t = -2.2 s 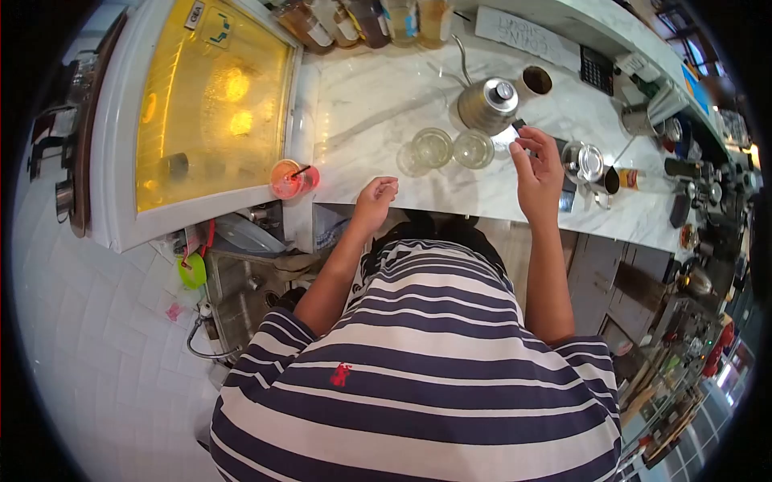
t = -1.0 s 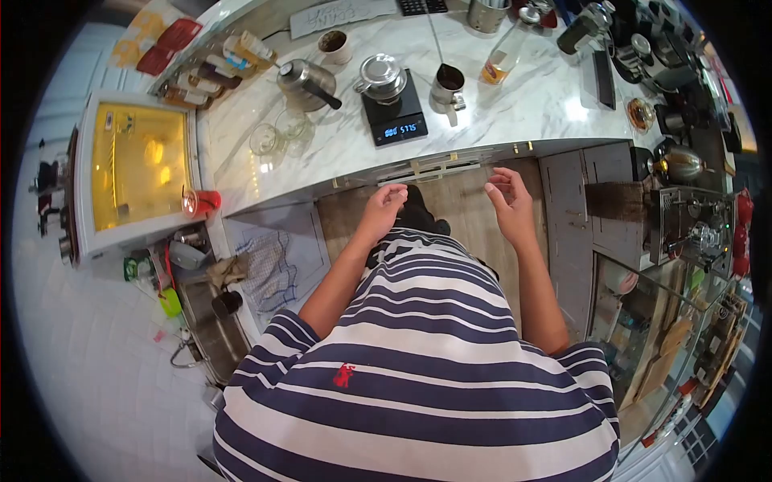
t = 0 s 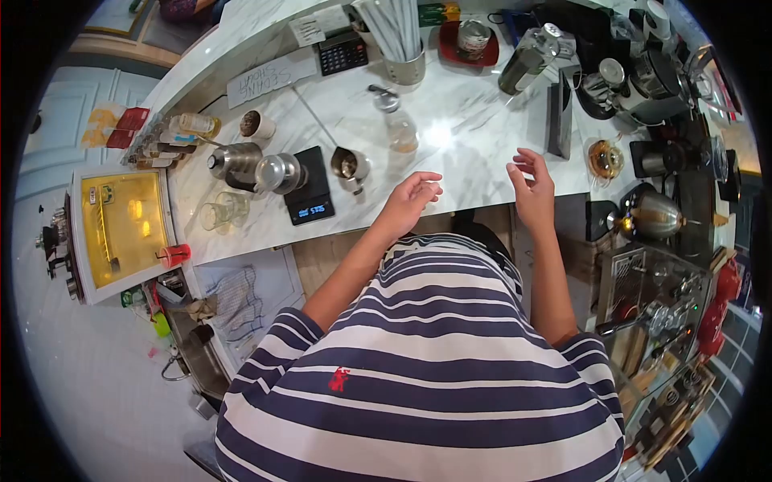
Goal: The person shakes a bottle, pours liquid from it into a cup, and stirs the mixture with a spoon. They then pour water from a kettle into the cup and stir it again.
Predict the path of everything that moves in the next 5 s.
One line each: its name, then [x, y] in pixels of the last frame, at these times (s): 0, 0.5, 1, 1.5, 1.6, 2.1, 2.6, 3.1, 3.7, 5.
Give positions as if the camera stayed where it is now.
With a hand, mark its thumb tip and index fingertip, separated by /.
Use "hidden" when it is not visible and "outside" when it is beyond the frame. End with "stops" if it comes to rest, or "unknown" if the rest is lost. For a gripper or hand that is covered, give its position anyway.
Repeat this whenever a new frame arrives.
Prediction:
glass bottle with silver cap: [527, 60] [527, 60] [527, 60] [525, 63] [525, 70] [514, 112] [453, 165] [320, 261] [232, 295] [146, 220]
left hand: [434, 184]/[442, 180] [465, 149]/[467, 148] [476, 126]/[476, 128] [475, 127]/[474, 129] [471, 130]/[471, 131] [459, 144]/[468, 154] [419, 188]/[430, 202] [327, 262]/[342, 265] [258, 292]/[276, 291] [177, 233]/[188, 230]
right hand: [509, 166]/[517, 151] [550, 84]/[565, 68] [527, 60]/[550, 27] [518, 61]/[548, 34] [520, 64]/[550, 38] [515, 121]/[542, 66] [451, 200]/[462, 127] [312, 299]/[287, 247] [231, 320]/[199, 286] [149, 233]/[133, 203]

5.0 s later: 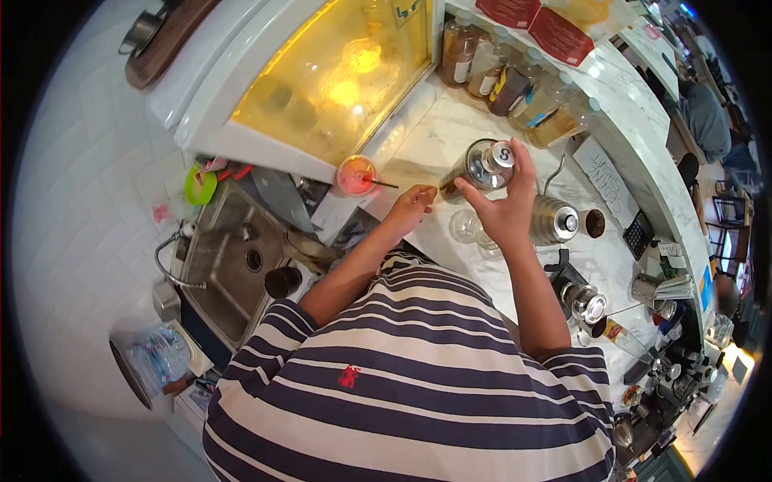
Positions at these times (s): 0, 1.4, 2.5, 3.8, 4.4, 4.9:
glass bottle with silver cap: [479, 166] [465, 86] [458, 72] stops
plastic bottle of amber syrup: [561, 124] [561, 124] [561, 124] [518, 133] [481, 97] [486, 92]
left hand: [434, 189]/[436, 194] [423, 189]/[420, 184] [427, 187]/[424, 182] [441, 172]/[438, 171] stops
right hand: [460, 183]/[512, 138] [448, 100]/[479, 79] [484, 108]/[511, 94] [538, 119]/[546, 102] [492, 74]/[499, 56] [497, 79]/[514, 62]

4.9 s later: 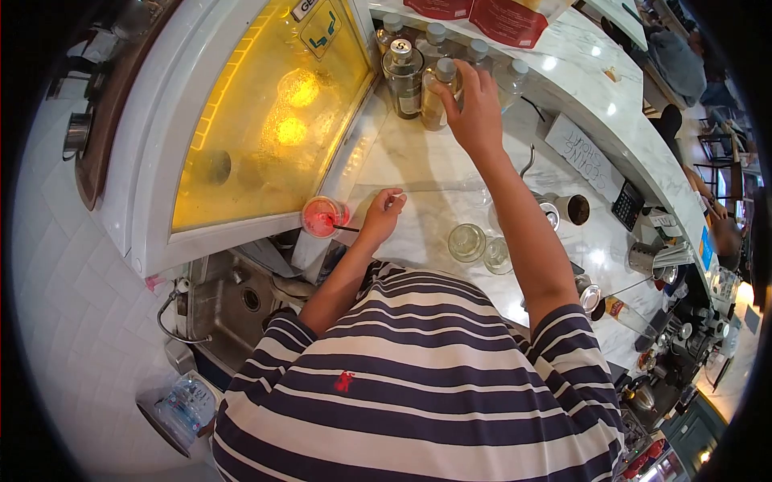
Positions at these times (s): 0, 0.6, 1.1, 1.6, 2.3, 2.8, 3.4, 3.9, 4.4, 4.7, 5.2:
round metal coffee dripper lid: [590, 296] [590, 296] [590, 296] [590, 296] [587, 295] [588, 297] [589, 299] [603, 314] [623, 306] [603, 327] [557, 336]
left hand: [404, 197]/[401, 193] [409, 224]/[406, 217] [445, 289]/[439, 277] [530, 319]/[527, 303] [541, 302]/[538, 286] [544, 298]/[540, 284] [549, 297]/[544, 283] [552, 296]/[548, 281] [547, 301]/[543, 286] [538, 309]/[534, 295] [516, 325]/[515, 312]
right hand: [440, 87]/[456, 64] [525, 233]/[547, 214] [575, 317]/[584, 305] [595, 327]/[611, 313] [572, 319]/[583, 312] [573, 322]/[580, 317] [580, 318]/[587, 318] [595, 317]/[601, 318] [631, 316]/[634, 311] [613, 333]/[613, 328] [565, 342]/[565, 339]

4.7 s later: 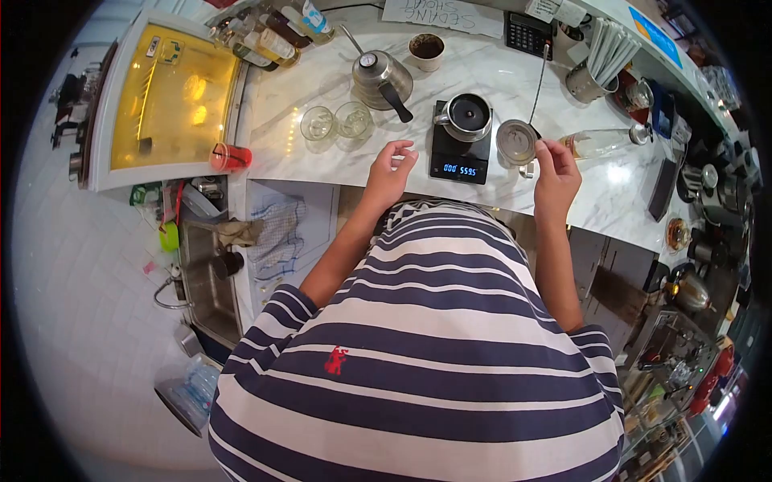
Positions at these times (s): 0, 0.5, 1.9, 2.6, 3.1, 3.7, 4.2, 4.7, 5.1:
round metal coffee dripper lid: [517, 141] [489, 194] [500, 188] stops
long metal bar spoon: [538, 89] [538, 89] [538, 89] [565, 147] [559, 145] [526, 133] [519, 132] [518, 131] [514, 136]
left hand: [414, 154]/[411, 144] [397, 181]/[398, 171] [419, 160]/[414, 152] [427, 145]/[422, 136] [427, 127]/[423, 116] [438, 122]/[439, 117] stops
right hand: [540, 143]/[540, 140] [506, 200]/[508, 199] [532, 110]/[540, 106] [553, 148]/[552, 146] [538, 137]/[534, 128] [508, 127]/[504, 119] [502, 128]/[498, 119] [501, 127]/[497, 118] [495, 129]/[491, 120]

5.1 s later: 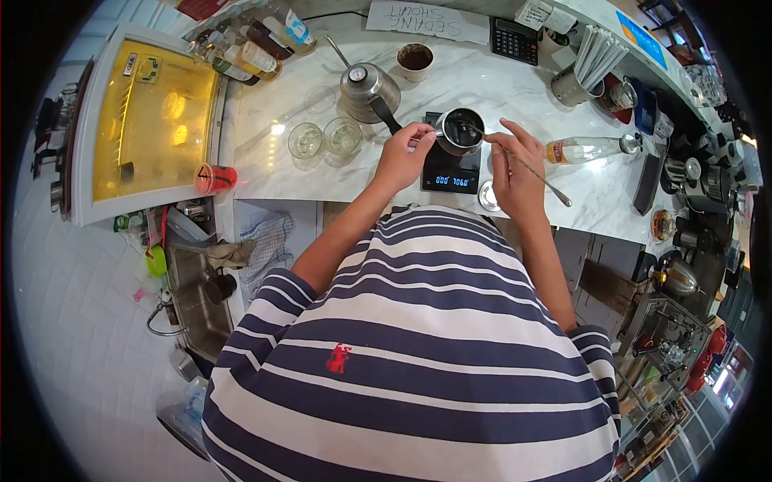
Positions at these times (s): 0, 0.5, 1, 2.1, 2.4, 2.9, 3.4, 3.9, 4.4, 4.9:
long metal bar spoon: [516, 158] [518, 155] [519, 156] [525, 152] [523, 159] [526, 158] [550, 158] [543, 139] [543, 122] [552, 115]
left hand: [433, 137]/[432, 133] [433, 136]/[432, 133] [432, 136]/[432, 133] [433, 137]/[432, 133] [432, 136]/[432, 133] [433, 137]/[431, 132] [398, 116]/[387, 99] [422, 67]/[407, 32] [425, 81]/[414, 39] [441, 72]/[417, 26]
right hand: [494, 147]/[490, 139] [497, 146]/[492, 138] [498, 147]/[492, 139] [504, 143]/[497, 137] [502, 149]/[496, 142] [508, 151]/[500, 143] [548, 149]/[532, 144] [561, 140]/[543, 136] [565, 124]/[549, 121] [578, 120]/[559, 115]

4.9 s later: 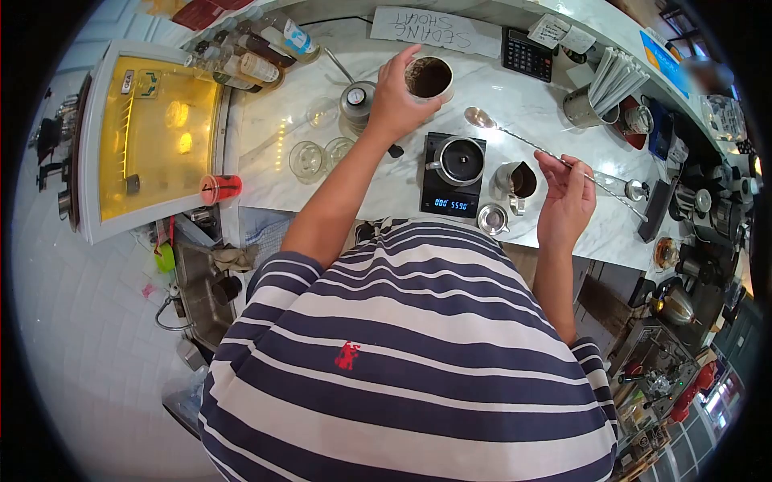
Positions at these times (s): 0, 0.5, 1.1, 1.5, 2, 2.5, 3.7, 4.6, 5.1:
long metal bar spoon: [555, 158] [520, 199] [503, 232] [507, 233] [519, 215] [533, 192] [561, 139] [505, 137] [437, 178]
paper cup of coffee grounds: [428, 80] [395, 168] [397, 186] [410, 187] [423, 182] [429, 173] [394, 169] [405, 176] [358, 211]
left hand: [442, 99]/[417, 47] [418, 191]/[352, 139] [414, 209]/[344, 163] [424, 212]/[363, 162] [433, 208]/[386, 156] [440, 200]/[398, 139] [416, 191]/[359, 146] [433, 199]/[362, 161] [386, 229]/[309, 205]
right hand: [582, 166]/[563, 157] [550, 207]/[526, 191] [500, 226]/[478, 215] [502, 229]/[484, 216] [523, 211]/[502, 202] [554, 192]/[532, 186] [573, 133]/[547, 129] [489, 135]/[471, 143] [420, 180]/[409, 184]

